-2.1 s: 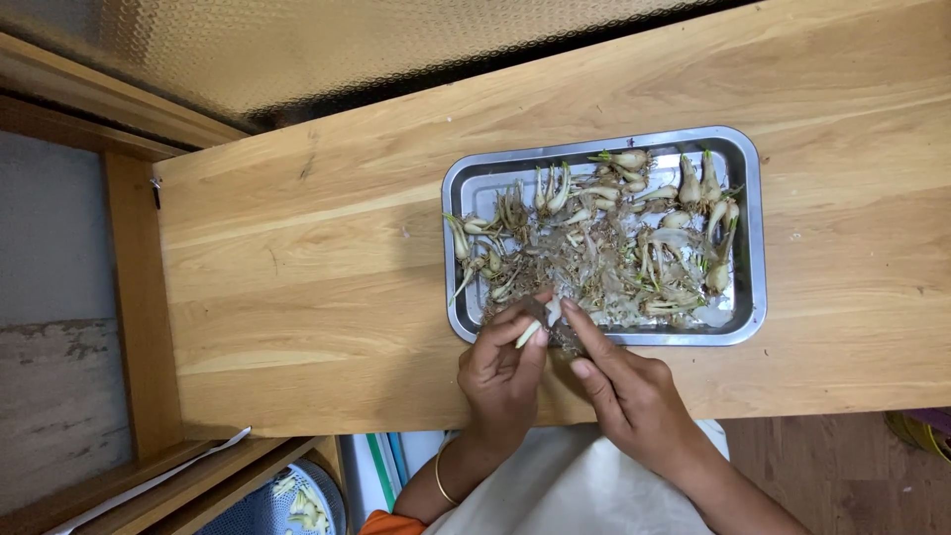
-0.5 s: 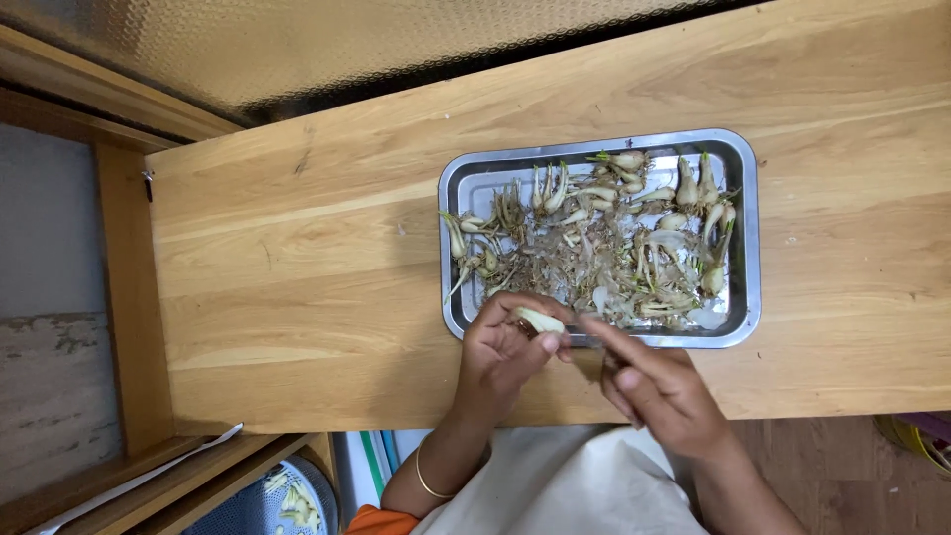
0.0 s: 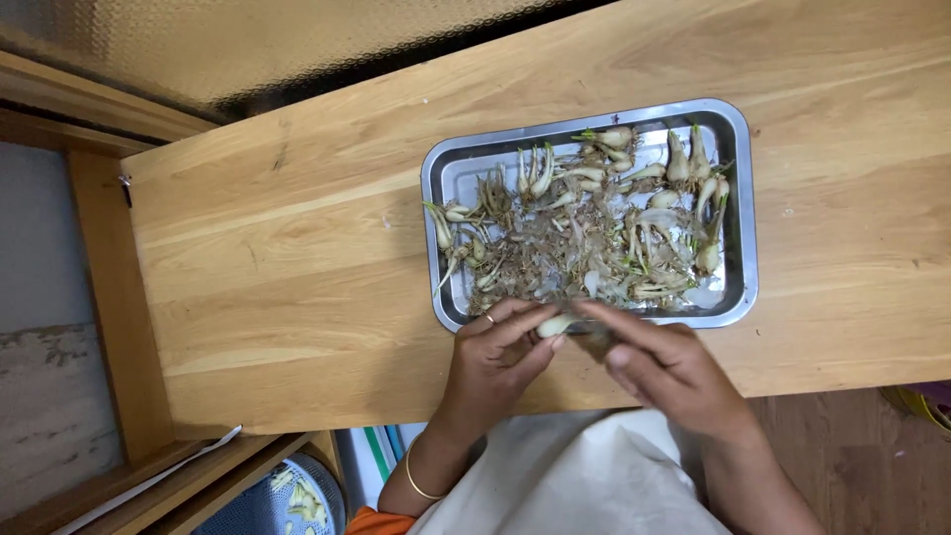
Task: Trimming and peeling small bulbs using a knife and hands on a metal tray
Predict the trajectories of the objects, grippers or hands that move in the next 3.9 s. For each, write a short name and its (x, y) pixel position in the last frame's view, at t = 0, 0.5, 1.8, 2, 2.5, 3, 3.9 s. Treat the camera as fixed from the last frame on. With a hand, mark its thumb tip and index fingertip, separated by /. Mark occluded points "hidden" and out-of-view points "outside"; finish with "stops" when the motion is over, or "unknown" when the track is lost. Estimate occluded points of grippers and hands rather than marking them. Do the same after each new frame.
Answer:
knife with yellow handle: (606, 349) (630, 327) (579, 359) (583, 345) (619, 334) (585, 368) (584, 405)
peeled white bulb: (554, 325) (549, 320) (542, 323) (540, 323) (536, 322) (548, 317) (519, 370)
left hand: (559, 340)/(560, 303) (553, 330)/(544, 313) (541, 332)/(529, 329) (540, 326)/(527, 327) (543, 332)/(529, 316) (544, 338)/(538, 302) (522, 381)/(512, 357)
right hand: (612, 358)/(585, 301) (634, 336)/(623, 275) (575, 377)/(587, 290) (584, 367)/(582, 294) (617, 343)/(601, 278) (588, 386)/(591, 294) (607, 427)/(581, 386)

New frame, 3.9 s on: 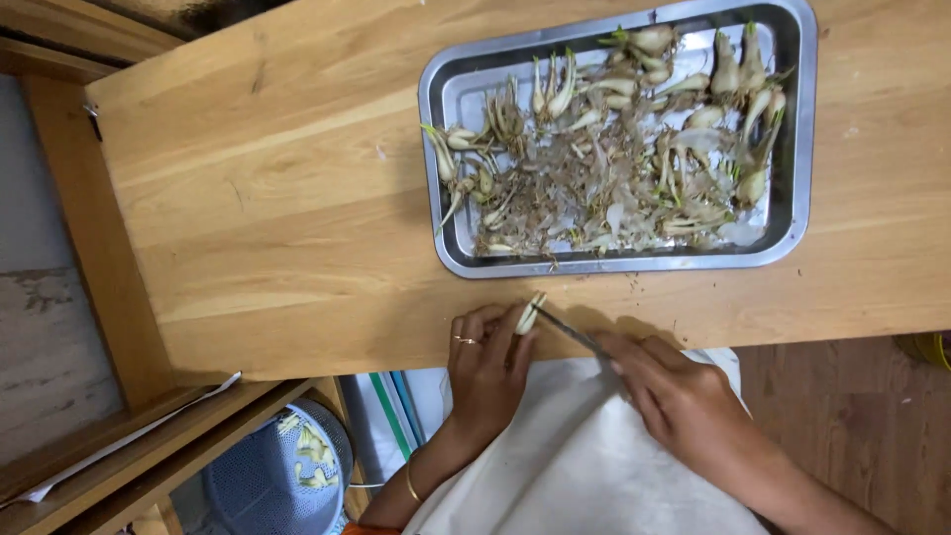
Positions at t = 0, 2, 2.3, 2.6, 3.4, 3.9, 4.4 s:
knife with yellow handle: (600, 352) (575, 327) (572, 335) (611, 245) (770, 218) (798, 224) (660, 227)
right hand: (625, 375)/(599, 332) (570, 315)/(571, 317) (569, 324)/(576, 324) (597, 249)/(593, 222) (743, 237)/(717, 211) (779, 228)/(741, 193) (680, 220)/(640, 161)

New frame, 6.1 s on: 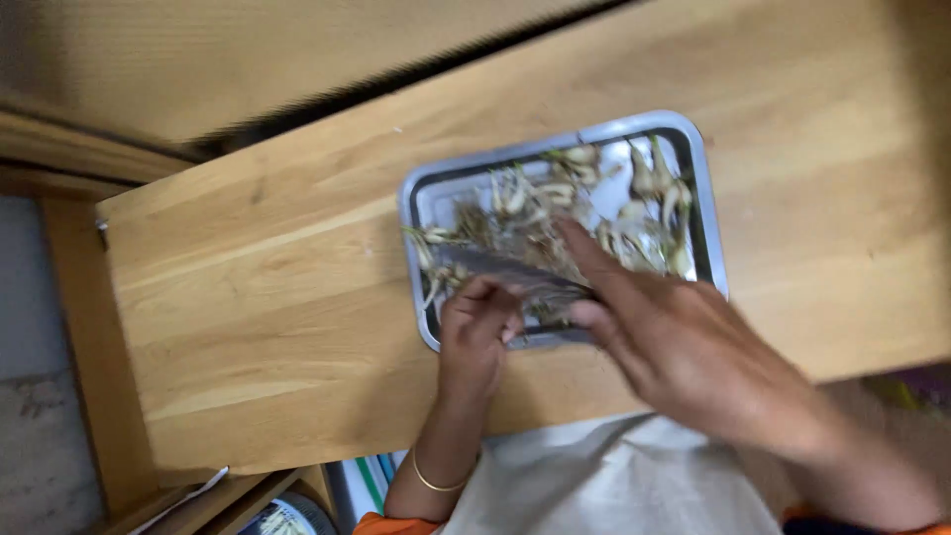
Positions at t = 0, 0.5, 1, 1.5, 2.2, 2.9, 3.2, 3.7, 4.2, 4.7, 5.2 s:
knife with yellow handle: (580, 294) (578, 290) (583, 297) (593, 301) (596, 279) (560, 340) (578, 312) (593, 290) (590, 302) (562, 335) (551, 341)
small bulb with brown skin: (521, 279) (523, 289) (519, 293) (517, 294) (524, 296) stops
left hand: (514, 309)/(500, 283) (510, 303)/(516, 301) (507, 307)/(516, 306) (508, 310)/(520, 311) (514, 311)/(522, 307) (516, 324)/(514, 336) (511, 319)/(513, 315) (513, 323)/(514, 318) (510, 317)/(518, 318) (508, 322)/(515, 326) (513, 326)/(511, 332)
right hand: (572, 328)/(553, 222) (575, 299)/(544, 261) (580, 313)/(552, 267) (593, 308)/(571, 258) (599, 280)/(578, 268) (554, 349)/(551, 277) (577, 322)/(548, 279) (594, 294)/(575, 246) (591, 304)/(568, 257) (565, 341)/(549, 274) (554, 348)/(536, 281)

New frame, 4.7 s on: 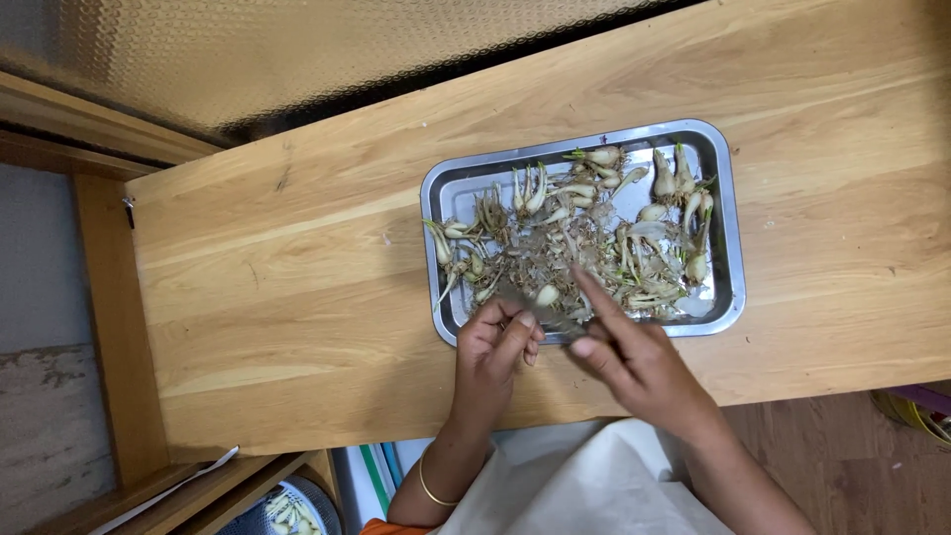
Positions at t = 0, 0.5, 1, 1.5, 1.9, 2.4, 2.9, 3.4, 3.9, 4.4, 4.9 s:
knife with yellow handle: (582, 334) (571, 340) (593, 318) (613, 300) (583, 330) (601, 316) (597, 326) (637, 299) (597, 333) stops
right hand: (585, 342)/(576, 273) (572, 347)/(562, 279) (589, 334)/(566, 284) (617, 314)/(597, 264) (591, 347)/(576, 287) (602, 342)/(578, 285) (605, 337)/(584, 282) (639, 307)/(623, 258) (605, 345)/(592, 279) (599, 345)/(587, 278) (598, 344)/(579, 286)

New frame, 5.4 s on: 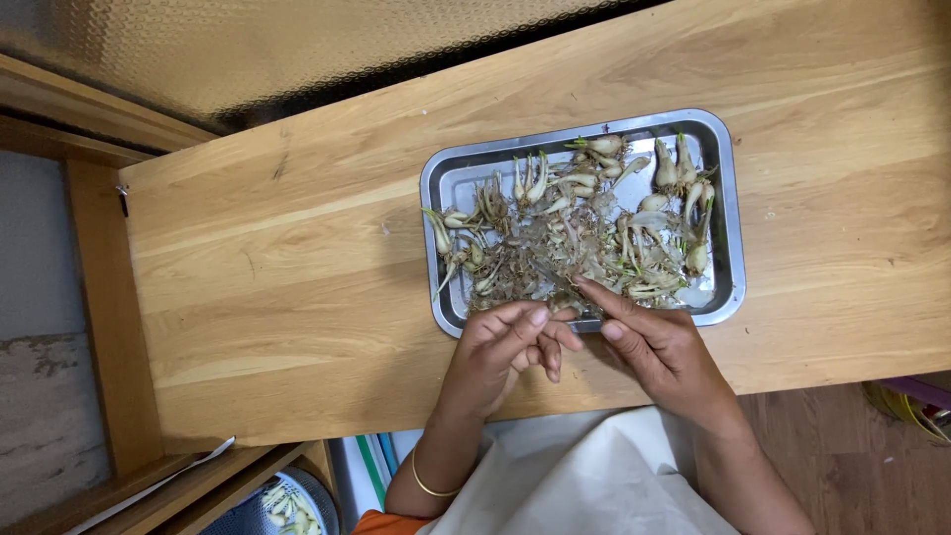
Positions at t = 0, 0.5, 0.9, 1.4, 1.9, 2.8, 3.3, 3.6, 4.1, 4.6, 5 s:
knife with yellow handle: (603, 317) (583, 335) (579, 338) (576, 333) (577, 329) (590, 315) (594, 311) (611, 309) (578, 329) (573, 326) (597, 320)
small bulb with brown skin: (559, 302) (556, 303) (555, 304) (549, 300) (545, 297) (555, 294) (552, 294) (553, 294) (543, 288) stops
left hand: (546, 314)/(570, 312) (548, 318)/(553, 325) (545, 320)/(549, 325) (541, 316)/(548, 322) (538, 312)/(543, 316) (540, 306)/(550, 306) (540, 304)/(549, 297) (539, 305)/(548, 301) (531, 305)/(548, 313) (530, 302)/(549, 318) (532, 301)/(554, 310)
right hand: (615, 327)/(583, 286) (601, 345)/(577, 289) (595, 350)/(576, 285) (588, 345)/(573, 275) (579, 344)/(558, 290) (596, 326)/(573, 269) (596, 317)/(568, 276) (621, 298)/(587, 254) (589, 336)/(581, 266) (574, 341)/(556, 291) (605, 327)/(592, 263)

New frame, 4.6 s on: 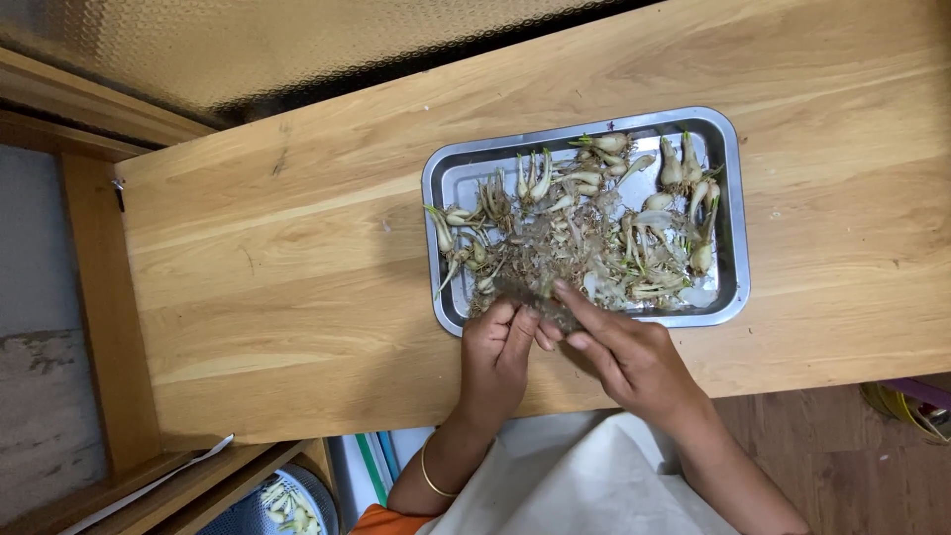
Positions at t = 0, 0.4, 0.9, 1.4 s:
knife with yellow handle: (576, 325) (600, 320) (595, 319) (596, 312)
right hand: (577, 341)/(559, 290) (609, 327)/(596, 262) (599, 329)/(578, 271) (599, 323)/(574, 269)

